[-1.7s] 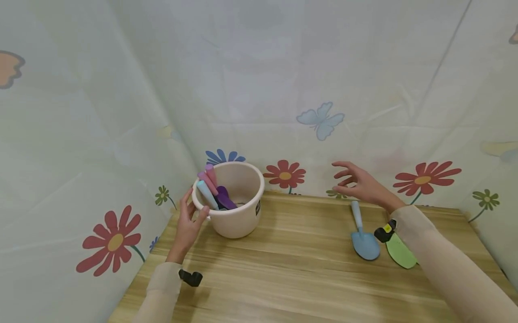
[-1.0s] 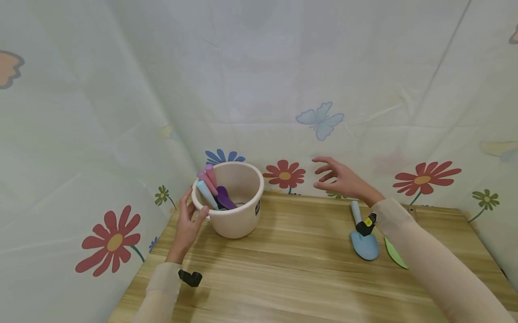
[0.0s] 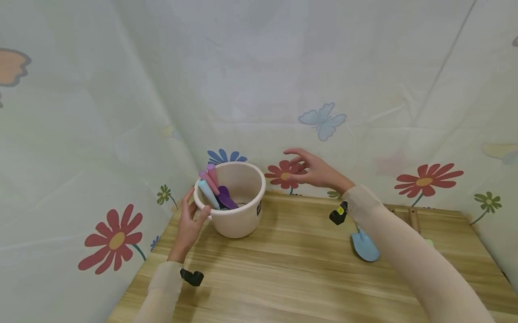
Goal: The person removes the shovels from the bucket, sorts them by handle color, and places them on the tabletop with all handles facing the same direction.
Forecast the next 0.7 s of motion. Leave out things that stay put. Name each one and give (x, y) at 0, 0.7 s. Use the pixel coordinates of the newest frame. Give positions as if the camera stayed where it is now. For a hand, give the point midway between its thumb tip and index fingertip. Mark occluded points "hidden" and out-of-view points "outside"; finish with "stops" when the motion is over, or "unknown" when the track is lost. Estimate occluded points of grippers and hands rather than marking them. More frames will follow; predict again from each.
right hand: (280, 166) (264, 163)

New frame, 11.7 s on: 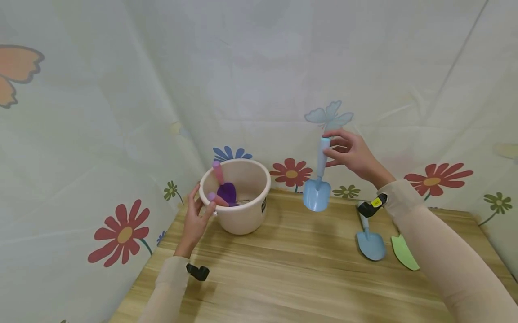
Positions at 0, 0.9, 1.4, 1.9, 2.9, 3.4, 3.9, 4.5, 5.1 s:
light blue toy shovel: (319, 179) (336, 207) (341, 218) (345, 224) (345, 228) stops
right hand: (317, 145) (328, 174) (333, 184) (336, 191) (335, 197) stops

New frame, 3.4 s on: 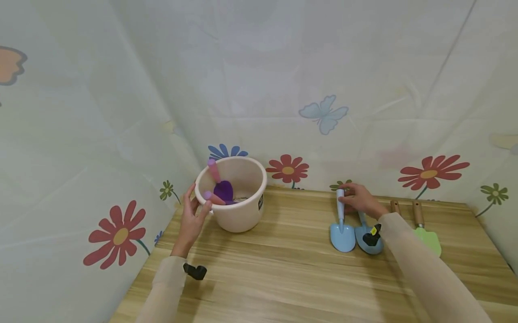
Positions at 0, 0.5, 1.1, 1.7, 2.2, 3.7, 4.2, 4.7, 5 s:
right hand: (331, 193) (332, 194) (331, 196) (332, 197) (337, 189) (310, 168) (292, 163) (268, 156) (256, 152)

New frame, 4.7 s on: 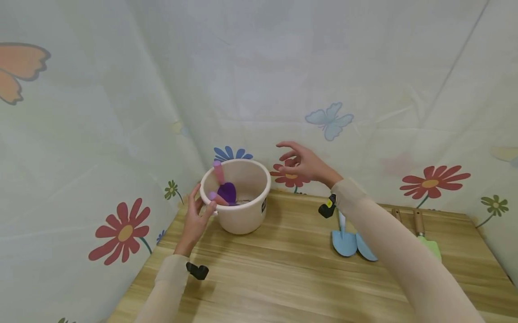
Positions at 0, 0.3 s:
right hand: (273, 159) (262, 155)

